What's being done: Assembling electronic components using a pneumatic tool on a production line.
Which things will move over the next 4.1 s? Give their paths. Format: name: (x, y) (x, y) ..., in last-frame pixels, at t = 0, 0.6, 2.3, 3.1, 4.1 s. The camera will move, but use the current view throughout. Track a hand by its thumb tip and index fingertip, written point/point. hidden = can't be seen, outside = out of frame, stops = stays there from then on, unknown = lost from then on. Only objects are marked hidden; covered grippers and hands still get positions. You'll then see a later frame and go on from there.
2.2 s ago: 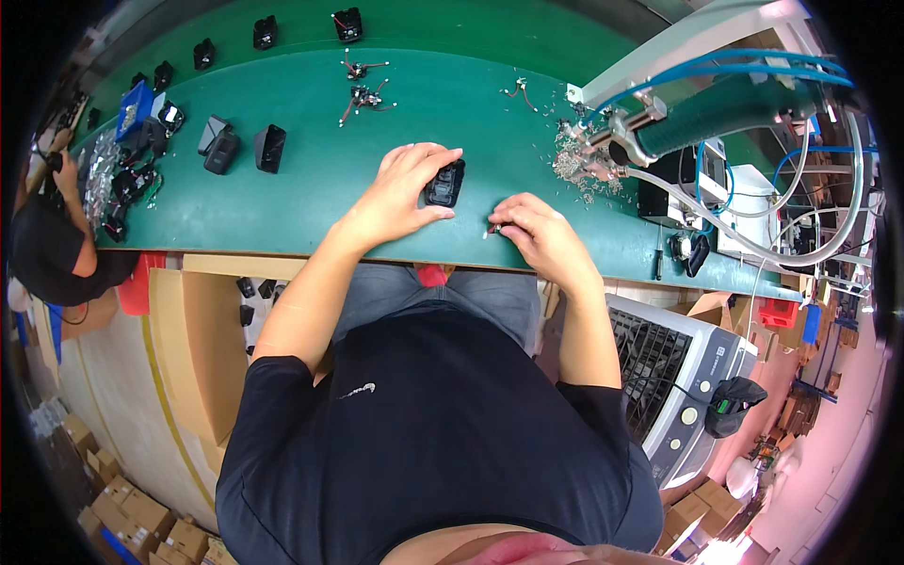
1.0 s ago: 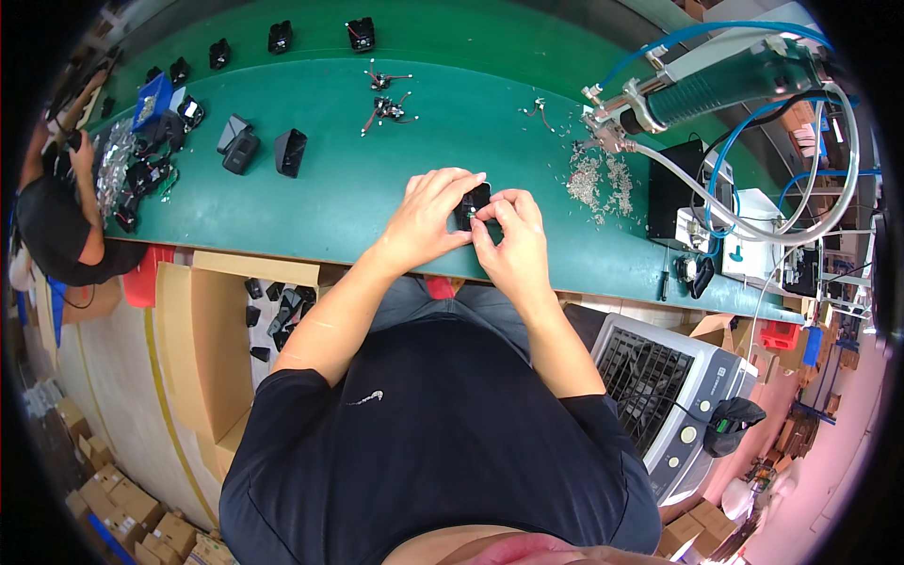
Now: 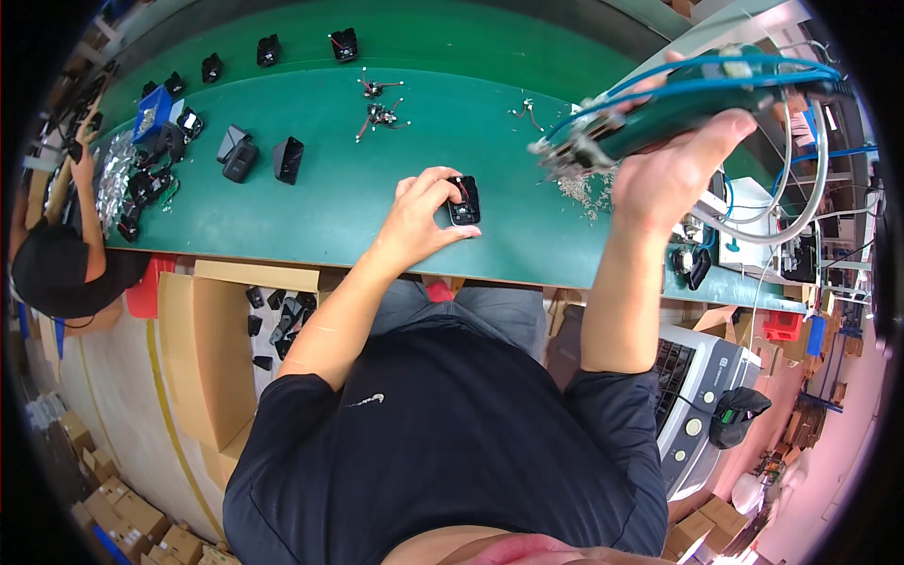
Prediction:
green pneumatic screwdriver: (671, 116) (613, 154) (594, 116) (693, 64) (693, 64)
black plastic housing: (463, 201) (463, 199) (461, 197) (387, 41) (387, 41)
black plastic housing: (287, 160) (287, 160) (287, 160) (287, 160) (288, 203)
left hand: (471, 234)/(456, 198) (470, 236)/(460, 203) (474, 236)/(454, 181) (357, 91)/(345, 54) (318, 224)/(306, 154)
right hand: (763, 140)/(675, 59) (683, 202)/(575, 101) (677, 167)/(550, 77) (703, 149)/(761, 154) (425, 142)/(422, 125)

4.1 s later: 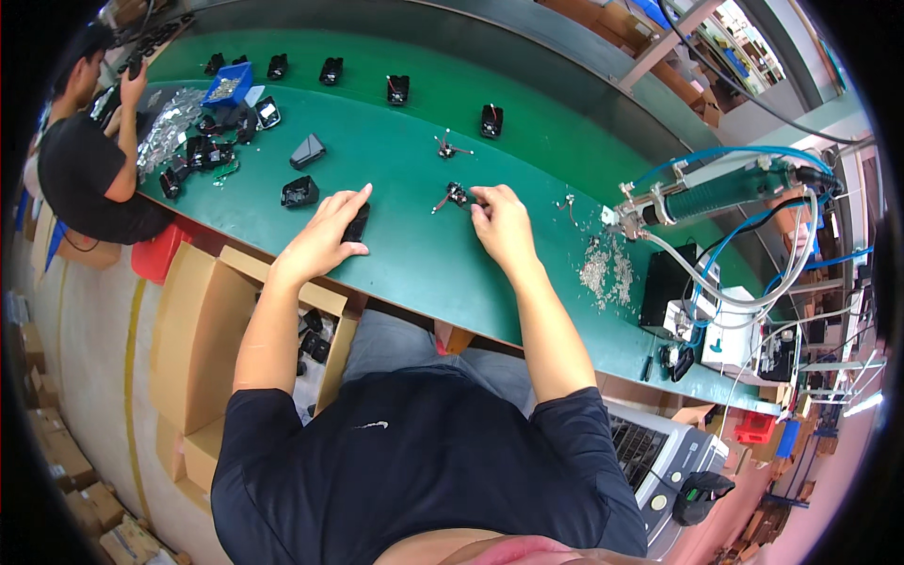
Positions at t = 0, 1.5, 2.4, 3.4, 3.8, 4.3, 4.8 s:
green pneumatic screwdriver: (716, 194) (716, 194) (716, 194) (637, 251) (633, 251) (630, 248) (681, 244)
black plastic housing: (356, 225) (490, 274) (502, 266) stops
small wired circuit board: (477, 202) (479, 286) (489, 274) hidden hidden hidden hidden
left hand: (362, 253)/(372, 186) (482, 307)/(500, 247) (488, 295)/(508, 247) (495, 300)/(488, 272) stops
right hand: (475, 209)/(476, 193) (487, 293)/(491, 286) (616, 270)/(660, 261) (681, 305)/(607, 205) (670, 302)/(600, 205) (662, 298)/(601, 204) (730, 315)/(658, 190)

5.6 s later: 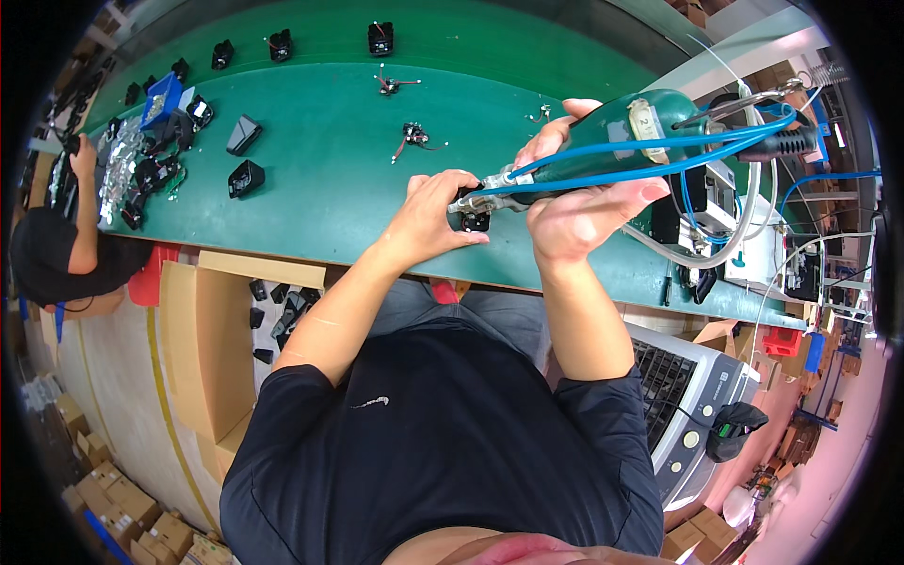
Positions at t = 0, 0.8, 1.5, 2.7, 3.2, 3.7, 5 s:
green pneumatic screwdriver: (610, 145) (742, 141) (713, 87) stops
black plastic housing: (473, 208) (463, 96) (399, 39) stops
black plastic housing: (246, 179) (246, 179) (248, 175) (387, 231) (407, 221) (445, 217) (474, 216)
small wired circuit board: hidden hidden hidden (458, 174) (500, 229) (505, 234) (476, 229)
left hand: (483, 241)/(475, 183) (471, 135)/(471, 72) (271, 169)/(257, 136) (415, 239)/(405, 199) (430, 230)/(416, 184) (455, 248)/(446, 174) (470, 237)/(485, 186)
right hand: (680, 202)/(559, 104) (796, 156)/(758, 86) (461, 171)/(466, 142) (457, 178)/(457, 165) (506, 235)/(494, 207) (494, 230)/(501, 223) (482, 233)/(482, 225)

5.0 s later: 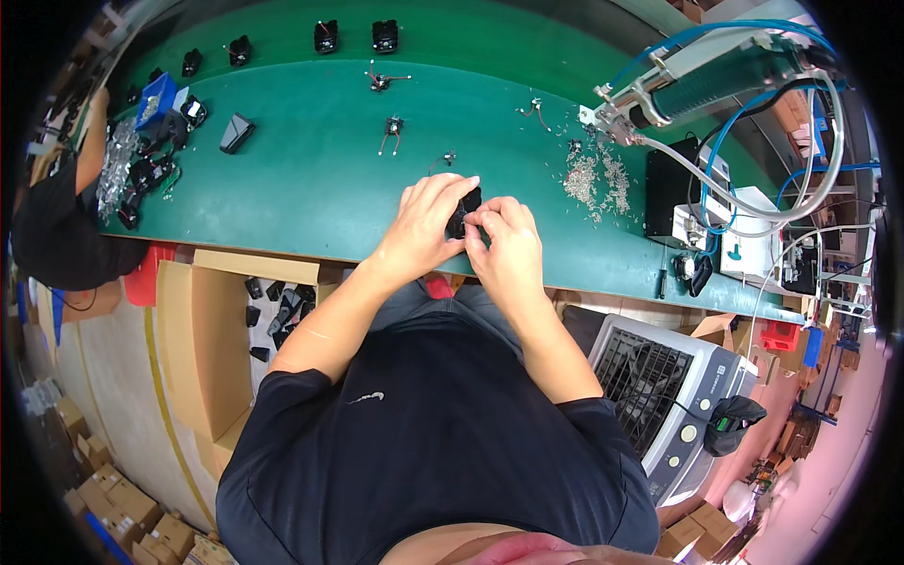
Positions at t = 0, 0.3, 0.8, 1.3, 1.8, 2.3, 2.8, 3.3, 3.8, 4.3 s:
green pneumatic screwdriver: (710, 82) (710, 82) (710, 82) (724, 115) (644, 165) (635, 169) (631, 167) (629, 170) (678, 153) (614, 149)
left hand: (463, 232)/(476, 181) (465, 233)/(484, 182) (464, 232)/(481, 182) (480, 242)/(483, 183) (482, 245)/(473, 212) (480, 244)/(470, 215) (481, 242)/(470, 213) (481, 242)/(471, 211) (482, 245)/(473, 200) (482, 249)/(478, 190)
right hand: (474, 228)/(474, 220) (477, 228)/(478, 221) (471, 230)/(475, 221) (771, 124)/(731, 83) (707, 230)/(597, 107) (685, 231)/(581, 120) (675, 226)/(578, 125) (674, 232)/(573, 129) (745, 232)/(632, 84) (649, 209)/(564, 113)

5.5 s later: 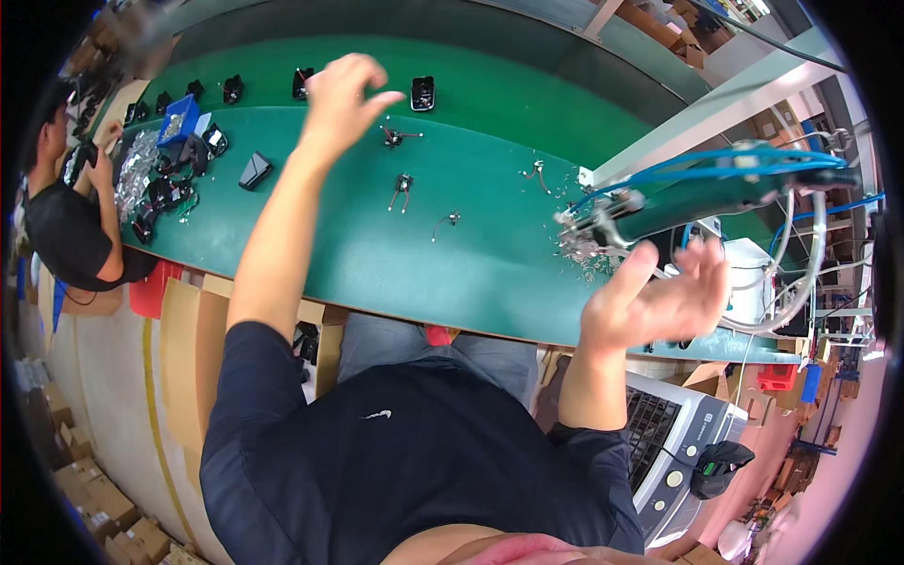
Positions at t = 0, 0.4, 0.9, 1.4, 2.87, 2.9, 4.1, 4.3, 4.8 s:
green pneumatic screwdriver: (699, 198) (699, 198) (699, 198) (699, 198) (699, 198) (699, 198) (619, 216) (594, 221) (589, 221)
black plastic housing: (256, 171) (256, 171) (296, 200) (455, 271) (459, 271) (459, 272) (454, 265) stops
small wired circuit board: (452, 218) (459, 221) (485, 268) (495, 287) (461, 278) (461, 279) (454, 272) hidden hidden
left hand: (389, 97)/(372, 81) (243, 180)/(225, 161) (302, 201)/(297, 180) (471, 293)/(470, 269) (458, 296)/(473, 241) (458, 297)/(473, 241) (464, 296)/(453, 264) (462, 295)/(457, 256) (465, 294)/(452, 267)
right hand: (624, 240)/(685, 236) (457, 228)/(457, 205) (488, 271)/(491, 265) (502, 293)/(503, 286) (465, 284)/(465, 274) (467, 282)/(467, 272) (658, 255)/(603, 161) (648, 275)/(562, 171) (635, 272)/(553, 177)

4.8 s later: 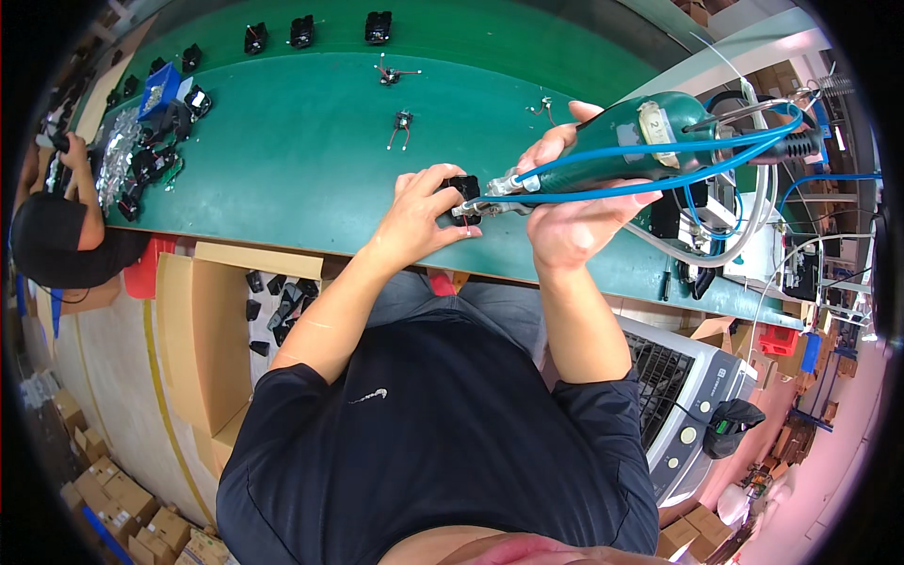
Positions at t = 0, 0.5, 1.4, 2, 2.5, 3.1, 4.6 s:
green pneumatic screwdriver: (614, 148) (622, 147) (669, 135) (676, 130) (613, 138) (613, 140) (661, 143)
black plastic housing: (463, 201) (463, 198) (465, 202) (465, 203) (465, 202) (465, 203) (397, 26)
left hand: (474, 235)/(459, 206) (473, 232)/(458, 205) (474, 235)/(459, 192) (475, 237)/(457, 182) (476, 240)/(461, 181) (475, 240)/(465, 176) (397, 43)/(399, 7)
right hand: (670, 203)/(572, 103) (675, 205)/(576, 97) (741, 217)/(617, 65) (755, 210)/(619, 54) (669, 195)/(565, 88) (669, 198)/(563, 89) (664, 141)/(688, 111)

